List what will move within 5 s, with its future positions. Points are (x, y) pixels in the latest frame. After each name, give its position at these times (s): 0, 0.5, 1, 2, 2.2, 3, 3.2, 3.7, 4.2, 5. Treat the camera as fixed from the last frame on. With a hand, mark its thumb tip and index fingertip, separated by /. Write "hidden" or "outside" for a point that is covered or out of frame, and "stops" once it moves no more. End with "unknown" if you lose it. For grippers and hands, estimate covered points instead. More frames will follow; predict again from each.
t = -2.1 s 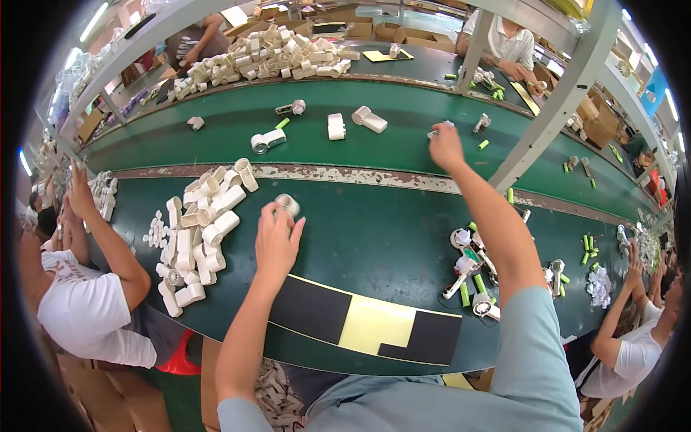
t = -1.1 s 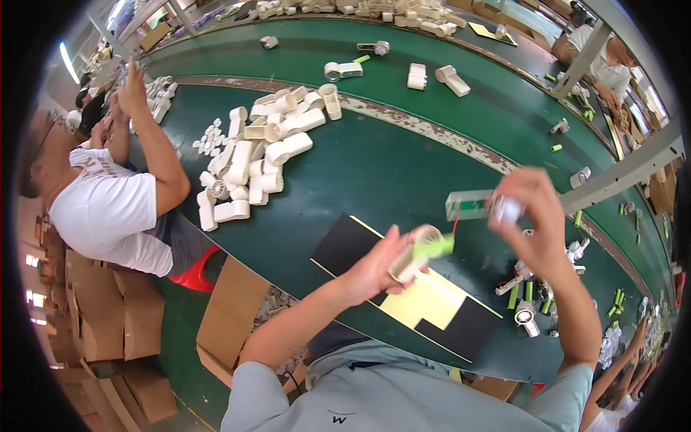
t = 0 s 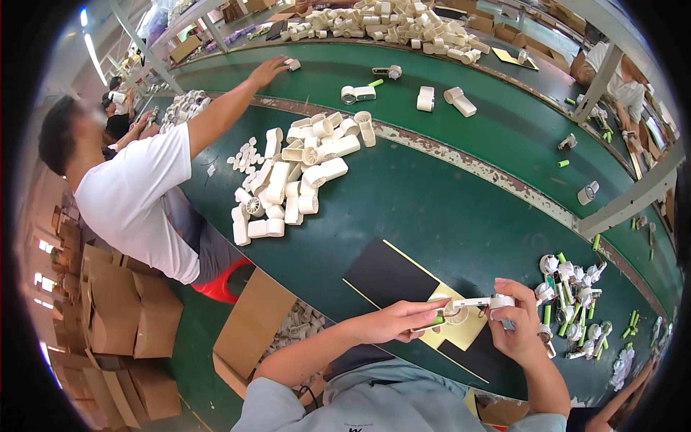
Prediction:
white plastic fan shell: (441, 314) (453, 319) (441, 283) (444, 276) (440, 276) (444, 279) (441, 280) (433, 282) (430, 294) (430, 292)
fan front assembly with green battery: (484, 302) (490, 304) (474, 292) (470, 288) (466, 288) (471, 291) (469, 295) (465, 305) (460, 315) (461, 316)
small black foam pad: hidden hidden hidden (446, 325) (441, 329) (457, 320) (437, 291) (433, 288) stops
left hand: (437, 314)/(452, 300) (446, 321)/(461, 303) (433, 292)/(449, 270) (435, 277)/(447, 260) (433, 277)/(445, 260) (437, 283)/(451, 265) (429, 289)/(449, 265) (428, 289)/(450, 267) (429, 304)/(451, 277) (433, 308)/(452, 277)
right hand: (489, 311)/(499, 309) (495, 310)/(507, 307) (463, 343)/(466, 327) (449, 331)/(450, 316) (443, 340)/(445, 321) (464, 327)/(463, 312) (457, 305)/(451, 289) (445, 298)/(441, 281) stops

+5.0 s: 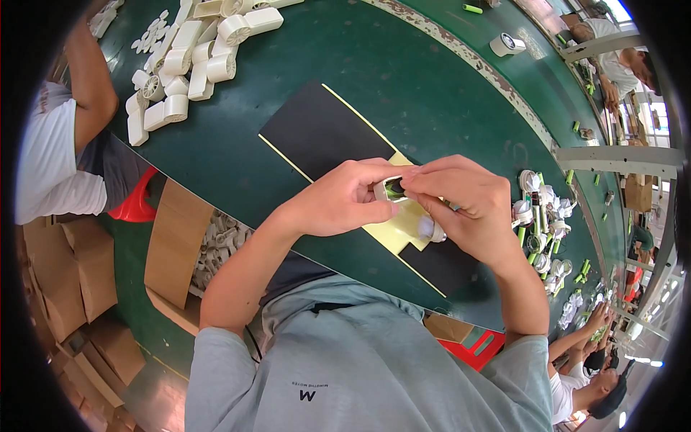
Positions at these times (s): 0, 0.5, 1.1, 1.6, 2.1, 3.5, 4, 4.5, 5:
white plastic fan shell: (391, 189) (390, 190) (393, 185) (400, 184) (386, 190) (422, 199) (407, 222) (404, 218) (422, 222)
fan front assembly with green battery: (434, 227) (432, 227) (430, 224) (435, 225) hidden (474, 233) (446, 209) (432, 204) (449, 218)
left hand: (396, 213)/(421, 171) (393, 212)/(414, 176) (394, 208)/(411, 186) (387, 211)/(411, 172) (370, 207)/(390, 177) (392, 192)/(399, 180) (415, 235)/(414, 214) (414, 227)/(411, 200) (416, 234)/(420, 204)
right hand: (421, 195)/(414, 183) (420, 200)/(411, 187) (418, 202)/(402, 189) (426, 201)/(418, 186) (393, 204)/(396, 188) (408, 248)/(430, 208) (440, 237)/(446, 207) (442, 229)/(440, 202) (460, 224)/(458, 183)

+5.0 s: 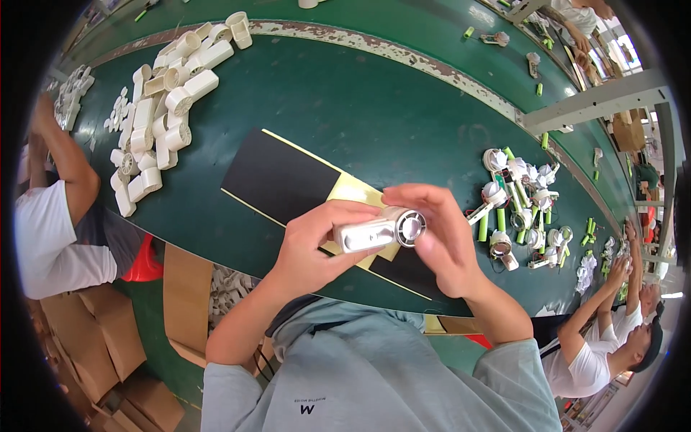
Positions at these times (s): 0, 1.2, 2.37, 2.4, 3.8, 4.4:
white plastic fan shell: (373, 238) (386, 243) (389, 242) (385, 234) outside outside
fan front assembly with green battery: (383, 231) (406, 220) (406, 218) (403, 209) outside outside
white plastic fan shell: hidden hidden hidden hidden (311, 148) (364, 126)
fan front assembly with green battery: (496, 163) (496, 163) (496, 163) (496, 163) (500, 156) (479, 178)
left hand: (377, 248)/(371, 220) (368, 201)/(390, 247) (399, 263)/(385, 222) (394, 256)/(378, 216) (285, 150)/(308, 140) (371, 150)/(356, 95)
right hand: (411, 230)/(401, 190) (406, 237)/(408, 208) (442, 205)/(410, 213) (434, 201)/(406, 204) (498, 164)/(502, 143) (492, 212)/(509, 175)

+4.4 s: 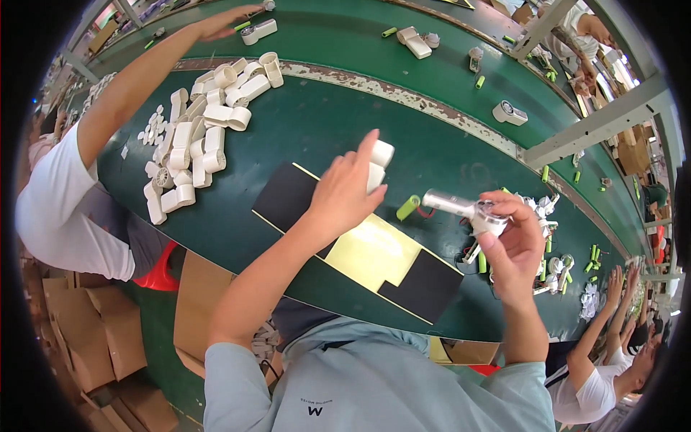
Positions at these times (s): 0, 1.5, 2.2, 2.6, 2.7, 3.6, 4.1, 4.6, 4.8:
white plastic fan shell: (377, 165) (386, 250) (384, 234) (374, 218) (375, 222) (357, 228) (383, 233) (370, 255) (374, 257)
fan front assembly with green battery: (466, 210) (406, 221) (405, 214) (383, 190) (383, 192) (385, 192) (384, 207) (405, 224) (382, 235)
small black foam pad: hidden hidden hidden (393, 266) (391, 266) (352, 231) (368, 235) (357, 257) (368, 256)
left hand: (382, 187)/(371, 138) (381, 256)/(392, 240) (379, 241)/(387, 222) (366, 224)/(373, 207) (365, 228)/(374, 210) (354, 236)/(376, 215) (359, 238)/(383, 224) (371, 272)/(377, 239) (386, 267)/(384, 252)
right hand: (480, 239)/(495, 206) (435, 241)/(442, 221) (409, 279)/(409, 270) (401, 275)/(399, 260) (399, 278)/(396, 263) (372, 237)/(364, 229) (426, 196)/(423, 179) (420, 221)/(407, 210) (400, 238)/(402, 218)

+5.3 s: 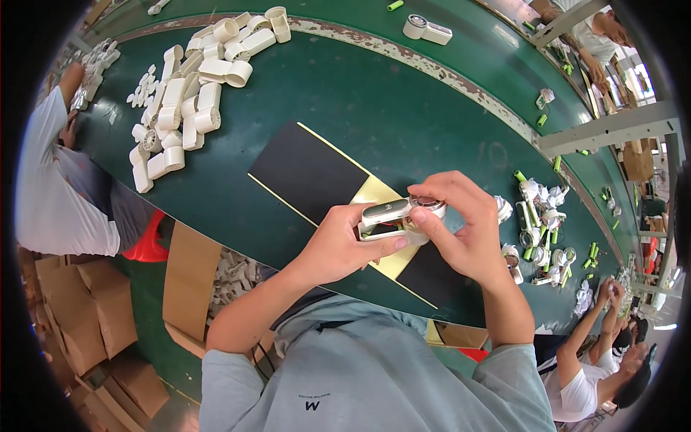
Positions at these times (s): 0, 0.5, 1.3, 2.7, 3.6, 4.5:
white plastic fan shell: (389, 230) (393, 221) (398, 229) (379, 226) (400, 231) (424, 245)
fan front assembly with green battery: (402, 208) (399, 204) (405, 210) (400, 211) (422, 247) (447, 222)
left hand: (406, 242)/(398, 227) (401, 215)/(385, 192) (411, 234)/(412, 213) (398, 233)/(394, 186) (416, 252)/(414, 211) (434, 268)/(424, 225)
right hand: (414, 213)/(417, 190) (414, 209)/(417, 181) (426, 210)/(425, 190) (414, 228)/(421, 188) (458, 196)/(427, 210) (480, 223)/(453, 215)

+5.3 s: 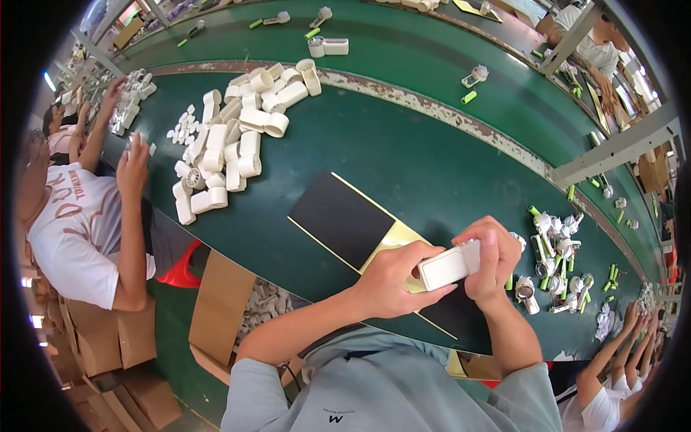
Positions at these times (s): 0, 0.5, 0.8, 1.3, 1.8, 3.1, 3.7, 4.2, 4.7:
white plastic fan shell: (450, 266) (469, 136) (523, 111) stops
fan front assembly with green battery: (494, 178) (500, 133) (472, 114) stops
white plastic fan shell: (263, 122) (263, 122) (258, 110) (345, 165) (365, 238) (423, 247) (425, 265) (412, 242) (411, 242)
fan front assembly with green battery: (475, 76) (475, 76) (475, 76) (445, 71) (446, 220) (449, 263) (457, 234) (423, 212) (418, 213)
small black foam pad: hidden hidden hidden hidden hidden hidden hidden (452, 273) (482, 281)
left hand: (450, 288)/(445, 252) (375, 167)/(372, 137) (270, 143)/(284, 106) (328, 154)/(328, 137) (365, 223)/(380, 231) (405, 231)/(429, 227) (416, 270)/(425, 244) (403, 252)/(412, 225) (406, 251)/(412, 223)
right hand: (488, 231)/(465, 240) (498, 142)/(501, 131) (483, 106)/(485, 90) (436, 88)/(439, 81) (447, 220)/(448, 184) (447, 271)/(449, 251) (454, 245)/(460, 220) (456, 284)/(455, 270) (475, 297)/(488, 276)

